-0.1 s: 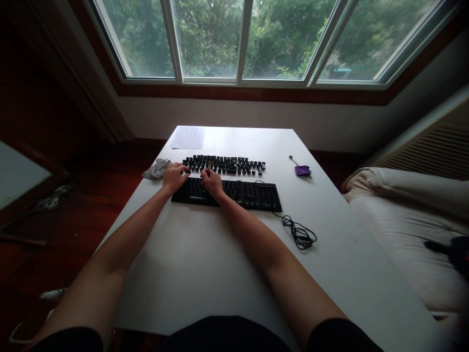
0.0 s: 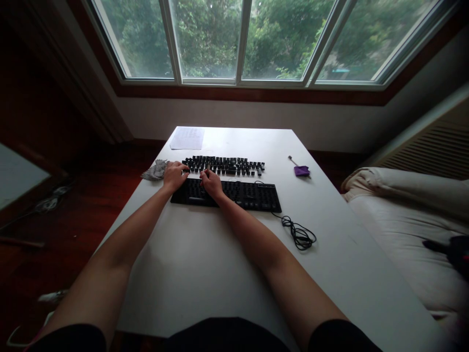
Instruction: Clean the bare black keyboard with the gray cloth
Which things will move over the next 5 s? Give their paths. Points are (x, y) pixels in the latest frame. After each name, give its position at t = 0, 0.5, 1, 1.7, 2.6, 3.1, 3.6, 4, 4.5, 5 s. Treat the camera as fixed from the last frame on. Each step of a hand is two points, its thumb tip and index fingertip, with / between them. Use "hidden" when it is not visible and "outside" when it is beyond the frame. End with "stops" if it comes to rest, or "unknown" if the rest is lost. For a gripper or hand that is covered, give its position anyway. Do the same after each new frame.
wire keycap puller: (205, 173) (205, 175) (205, 178) (221, 194) (212, 199) (209, 193) (213, 189) (210, 187) (204, 191) (202, 190)
left hand: (188, 173)/(188, 170) (186, 173)/(185, 170) (184, 173)/(184, 170) (201, 209)/(204, 203) (196, 207)/(197, 202) stops
right hand: (202, 172)/(200, 177) (202, 172)/(200, 177) (204, 172)/(203, 178) (221, 196)/(220, 196) (209, 209)/(208, 204) (214, 203)/(206, 192) (218, 195)/(211, 189) (209, 191)/(210, 186) (203, 182)/(203, 190) (201, 186)/(199, 192)

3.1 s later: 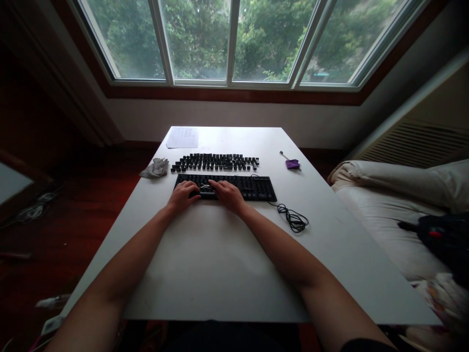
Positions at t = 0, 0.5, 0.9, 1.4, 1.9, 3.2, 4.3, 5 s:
wire keycap puller: (212, 183) (216, 179) (214, 176) (207, 181) (205, 181) (205, 186) (219, 185) (223, 182)
black spacebar keycap: (202, 196) (202, 196) (202, 196) (202, 196) (202, 196) (200, 194) (205, 182) (200, 171)
left hand: (200, 196)/(199, 193) (199, 196)/(200, 193) (199, 196)/(200, 192) (199, 196)/(200, 192) (199, 196)/(200, 192) (200, 195)/(201, 191) (198, 183)/(199, 180) (194, 171)/(194, 169)
right hand: (217, 192)/(209, 183) (222, 183)/(215, 178) (213, 179)/(214, 176) (207, 173)/(206, 181) (204, 177)/(203, 183) (202, 191)/(203, 189) (218, 185)/(217, 185) (222, 182)/(221, 182)

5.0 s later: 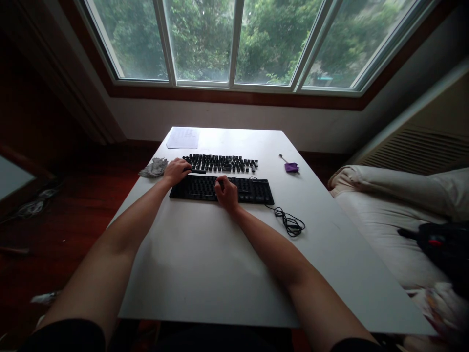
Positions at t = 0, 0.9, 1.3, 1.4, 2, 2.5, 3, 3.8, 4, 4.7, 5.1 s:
wire keycap puller: (219, 184) (218, 184) (219, 184) (219, 184) (218, 184) (223, 178) (230, 167) (220, 180) (223, 181) stops
left hand: (191, 172)/(192, 170) (193, 172)/(194, 169) (194, 172)/(194, 169) (194, 171)/(194, 169) (182, 167)/(184, 167) (200, 178)/(201, 177) (213, 197)/(216, 194) (212, 198)/(213, 196) (215, 198)/(216, 195) (218, 198)/(220, 195) (218, 198)/(220, 195)
right hand: (218, 183)/(217, 184) (216, 184)/(215, 185) (216, 184)/(215, 185) (216, 185)/(215, 185) (216, 184)/(215, 184) (222, 178)/(221, 174) (232, 166)/(233, 165) (221, 180)/(223, 178) (223, 179)/(222, 177) (225, 183)/(223, 181) (225, 182)/(223, 181)

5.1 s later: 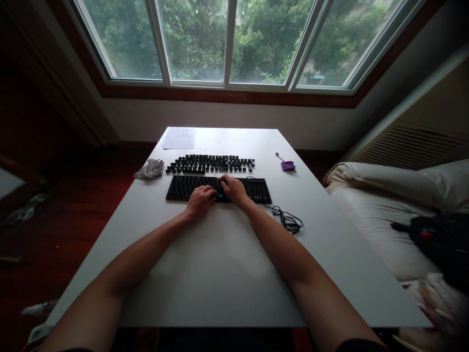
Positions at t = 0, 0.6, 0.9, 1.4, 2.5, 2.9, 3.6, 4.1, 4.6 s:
wire keycap puller: (221, 179) (222, 179) (223, 178) (223, 178) (223, 178) (224, 172) (198, 182) (203, 207) hidden
small black keycap: (215, 197) (217, 197) (207, 182) (208, 170) stops
left hand: (215, 198)/(217, 195) (217, 198)/(219, 194) (209, 183)/(210, 181) (209, 173)/(210, 172) (210, 173)/(210, 170) (218, 172)/(218, 174) (204, 180)/(203, 183) (205, 191)/(204, 192) (207, 194)/(208, 193)
right hand: (222, 182)/(220, 181) (223, 182)/(221, 181) (225, 181)/(223, 180) (225, 181)/(223, 180) (226, 182)/(224, 180) (227, 177)/(227, 176) (218, 186)/(218, 188) (218, 200)/(222, 197) (217, 200)/(221, 197)

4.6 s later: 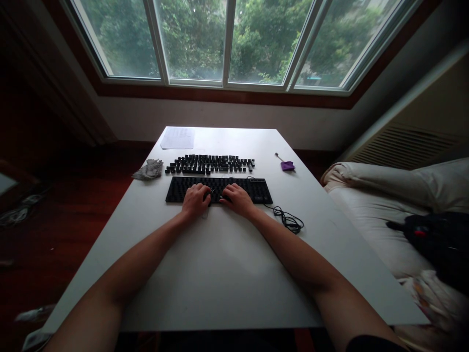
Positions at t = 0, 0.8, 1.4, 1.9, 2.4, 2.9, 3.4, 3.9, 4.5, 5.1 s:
small black keycap: hidden (219, 199) (219, 200) (223, 188) (217, 174) (212, 172) stops
right hand: (220, 201)/(223, 198) (221, 200)/(219, 198) (221, 199)/(219, 198) (224, 189)/(222, 186) (218, 174)/(216, 173) (213, 173)/(212, 171) (213, 173)/(211, 171) (217, 175)/(215, 173) (225, 200)/(224, 196) (226, 199)/(224, 198)

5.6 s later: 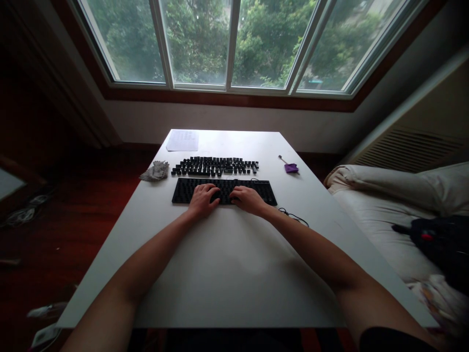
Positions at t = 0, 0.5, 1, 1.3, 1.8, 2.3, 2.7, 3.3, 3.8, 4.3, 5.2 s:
small black keycap: (232, 198) (236, 186) (228, 174) stops
small black keycap: hidden hidden hidden hidden hidden hidden hidden hidden (238, 200) (238, 196) (231, 173)
right hand: (233, 201)/(231, 199) (237, 189)/(235, 187) (230, 177)/(228, 175) (228, 175)/(225, 174) (225, 175)/(224, 174) (229, 175)/(227, 175) (238, 192)/(237, 192) (239, 202)/(236, 200) (239, 201)/(237, 200) (240, 198)/(238, 196) (232, 176)/(231, 174)

